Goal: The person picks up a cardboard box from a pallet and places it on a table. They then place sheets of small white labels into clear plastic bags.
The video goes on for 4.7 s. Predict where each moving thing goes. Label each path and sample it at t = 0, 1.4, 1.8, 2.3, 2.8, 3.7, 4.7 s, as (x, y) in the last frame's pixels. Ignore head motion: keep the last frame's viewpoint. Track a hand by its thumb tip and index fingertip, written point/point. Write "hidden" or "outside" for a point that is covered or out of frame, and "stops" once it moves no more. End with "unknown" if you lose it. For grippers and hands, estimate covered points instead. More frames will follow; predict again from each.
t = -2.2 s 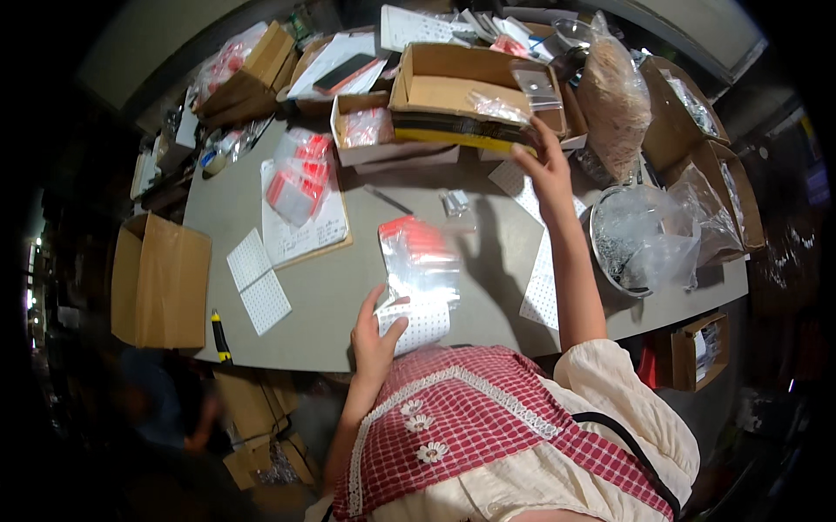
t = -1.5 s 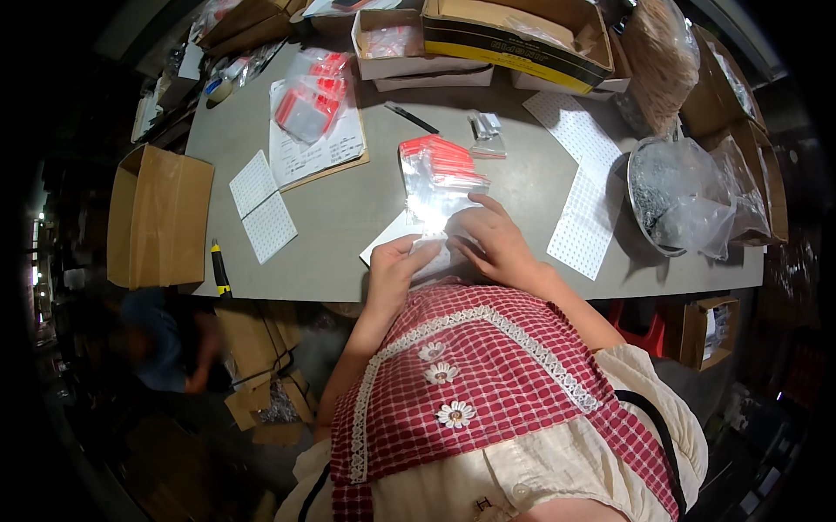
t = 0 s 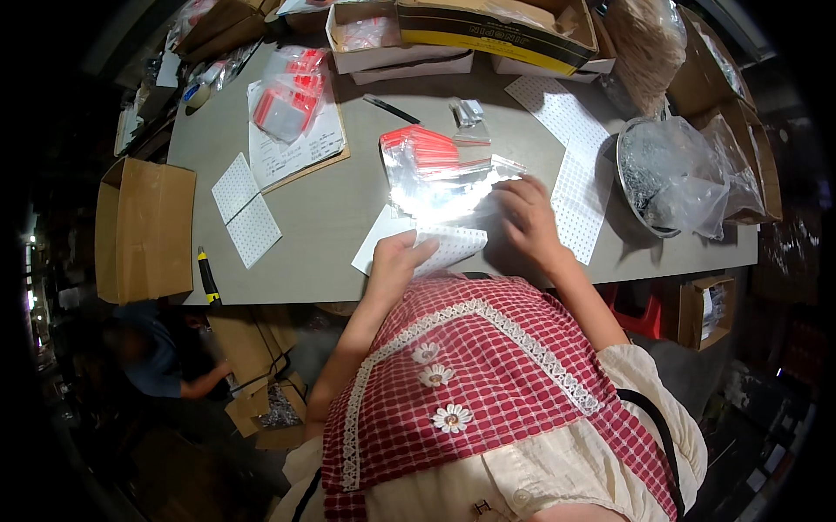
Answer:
sheet of small white labels: (448, 245) (447, 243) (446, 241) (440, 244) (443, 245) (463, 254) (477, 259)
clear zip bag: (494, 185) (481, 133) stops
clear zip bag: hidden hidden hidden hidden (442, 198) (465, 207) (466, 191)
left hand: (435, 242)/(443, 239) (431, 240)/(437, 238) (428, 238)/(436, 235) (433, 240)/(440, 238) (437, 241)/(441, 242) (456, 250)/(452, 240) (472, 254)/(464, 250)
right hand: (504, 216)/(494, 197) (497, 145)/(497, 138) (506, 164)/(496, 153) (460, 231)/(454, 214) (456, 218)/(454, 210) (484, 216)/(484, 201) (478, 194)/(486, 182)

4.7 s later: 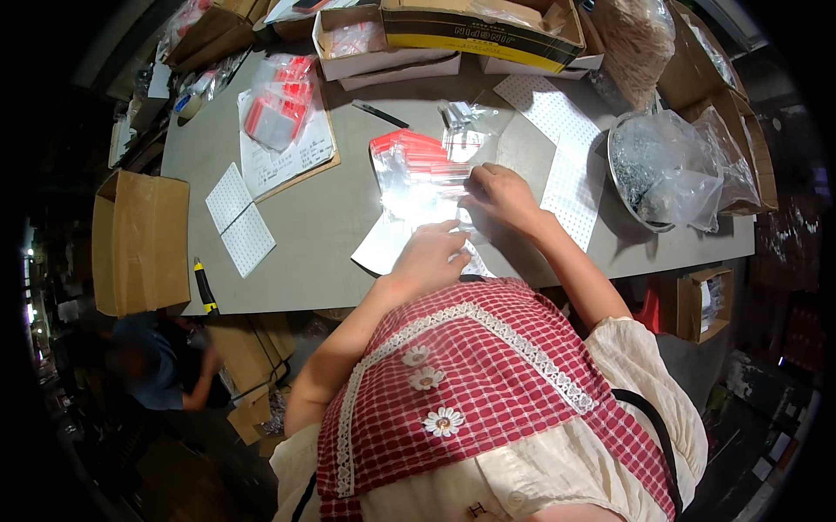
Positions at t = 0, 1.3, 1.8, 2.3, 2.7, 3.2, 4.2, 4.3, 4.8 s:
sheet of small white labels: (470, 261) (478, 258) (478, 258) (476, 259) (477, 258) (475, 250) (446, 249) (454, 248) (458, 250)
clear zip bag: (468, 137) (468, 137) (478, 140) (498, 91) (493, 91) outside hidden hidden hidden
clear zip bag: (457, 193) (480, 184) (478, 191) (478, 191) (478, 191) (478, 191) (478, 191) (478, 191) (477, 199)
left hand: (465, 256)/(457, 252) (472, 255)/(459, 253) (468, 253)/(452, 253) (468, 253)/(451, 255) (467, 254)/(453, 254) (467, 245)/(457, 244) (447, 239)/(443, 248) (451, 242)/(445, 252) (452, 245)/(445, 255)
right hand: (469, 196)/(476, 184) (490, 176)/(488, 181) (494, 147)/(492, 131) (504, 102)/(505, 94) (500, 104)/(499, 92) (539, 14)/outside (463, 229)/(464, 222) (472, 219)/(472, 216) (487, 222)/(483, 210)

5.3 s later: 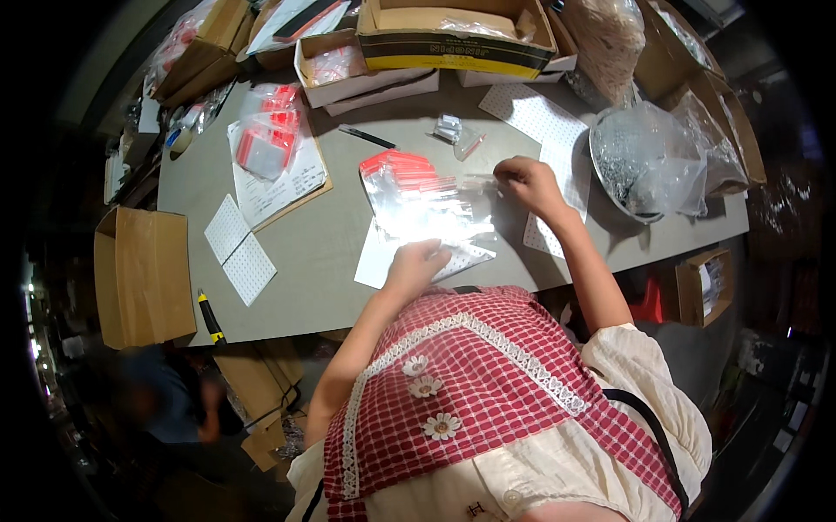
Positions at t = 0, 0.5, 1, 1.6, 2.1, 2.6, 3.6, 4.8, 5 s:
sheet of small white labels: (458, 258) (456, 255) (443, 258) (458, 258) (459, 256) (463, 270) (448, 259) (434, 256) (434, 255)
clear zip bag: (477, 194) (501, 22) hidden hidden hidden hidden hidden hidden hidden
clear zip bag: (468, 221) (468, 221) (468, 221) (475, 210) (471, 200) (508, 55) (503, 22) hidden hidden
left hand: (446, 255)/(437, 262) (445, 249)/(437, 254) (442, 251)/(443, 258) (448, 254)/(439, 266) (447, 252)/(440, 248) (456, 275)/(456, 270) (438, 255)/(442, 250) stops
right hand: (501, 179)/(498, 172) (524, 28)/(535, 28) (452, 248)/(449, 234) (480, 208)/(479, 201) (495, 202)/(492, 189) (495, 80)/(497, 70) (511, 48)/(507, 33) (455, 245)/(455, 238) (456, 242)/(456, 237)

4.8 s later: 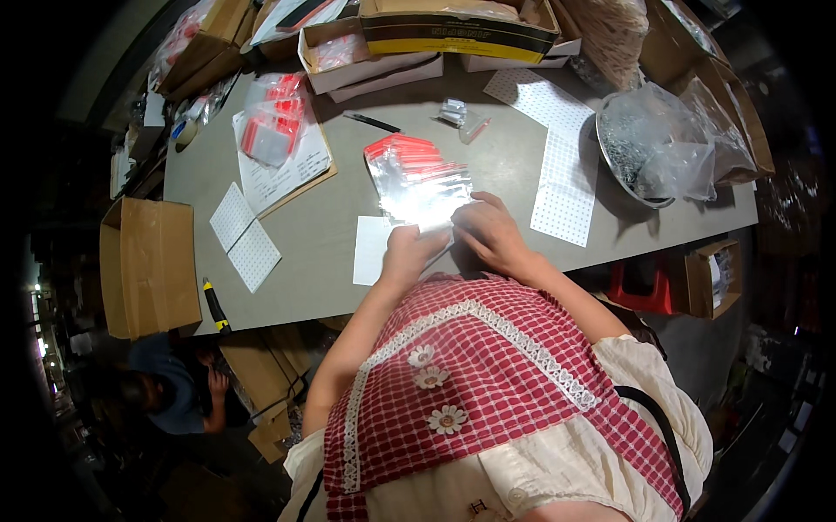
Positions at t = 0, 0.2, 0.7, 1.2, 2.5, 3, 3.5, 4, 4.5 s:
clear zip bag: (449, 198) (449, 198) (449, 198) (449, 198) (449, 198) (462, 174) (460, 163) (487, 170) (487, 167)
right hand: (460, 229)/(460, 222) (462, 225)/(461, 220) (462, 196)/(465, 193) (458, 214)/(457, 206) (460, 231)/(461, 222) (469, 200)/(470, 198) (471, 208)/(459, 194) (497, 188)/(496, 179) (488, 187)/(491, 176)

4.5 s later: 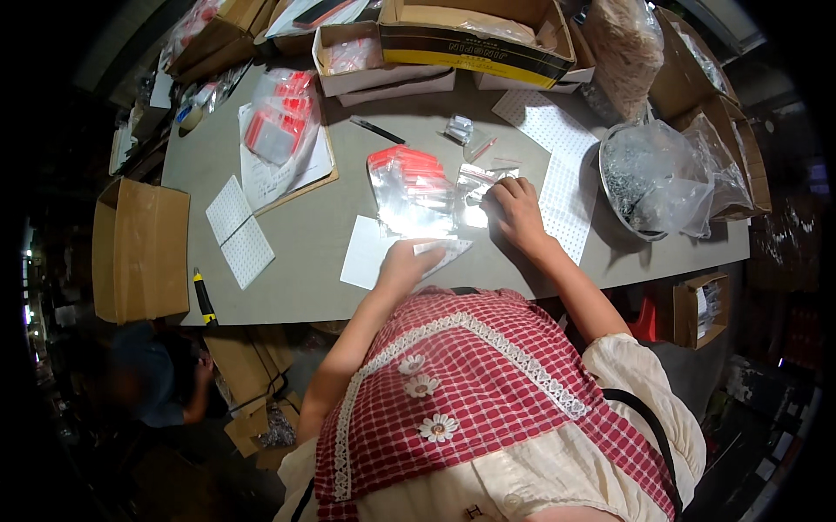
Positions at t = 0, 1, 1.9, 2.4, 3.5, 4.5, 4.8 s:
sheet of small white labels: (444, 252) (462, 234) (437, 234) (440, 236) stops
clear zip bag: (489, 188) (527, 10) hidden hidden hidden hidden hidden
clear zip bag: (475, 196) (487, 140) (487, 140) (487, 140) (497, 121) (532, 17) hidden
left hand: (439, 252)/(442, 246) (461, 240)/(466, 232) (438, 225)/(448, 213) (443, 233)/(452, 220) stops
right hand: (487, 206)/(491, 196) (547, 28)/(542, 21) (464, 216)/(465, 202) (467, 214)/(460, 211) (501, 117)/(501, 111) (546, 48)/(541, 23) (486, 189)/(478, 170)

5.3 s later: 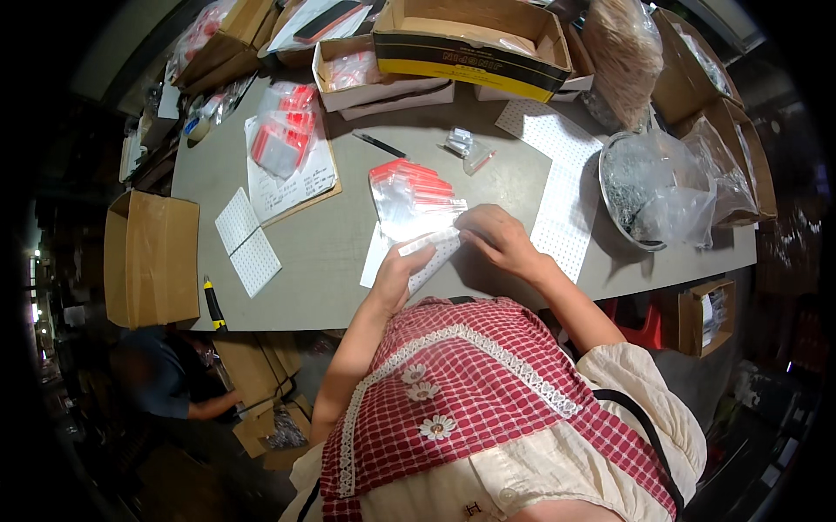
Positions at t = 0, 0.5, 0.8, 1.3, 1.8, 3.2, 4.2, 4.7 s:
sheet of small white labels: (434, 253) (435, 260) (425, 269) (428, 271) (428, 271) (396, 265) (420, 257) (418, 270)
clear zip bag: (441, 215) (441, 215) (441, 215) (441, 215) (434, 221) (470, 211) (472, 193) (472, 193)
left hand: (432, 246)/(445, 232) (431, 259)/(444, 242) (435, 255)/(438, 248) (436, 251)/(439, 245) (437, 250)/(439, 241) (380, 241)/(385, 236) (418, 245)/(419, 234) (427, 250)/(428, 239)
right hand: (465, 237)/(463, 226) (471, 231)/(468, 225) (456, 240)/(453, 230) (450, 247)/(450, 239) (450, 243)/(448, 237) (496, 227)/(489, 212) (516, 107)/(511, 88) (443, 245)/(442, 231)

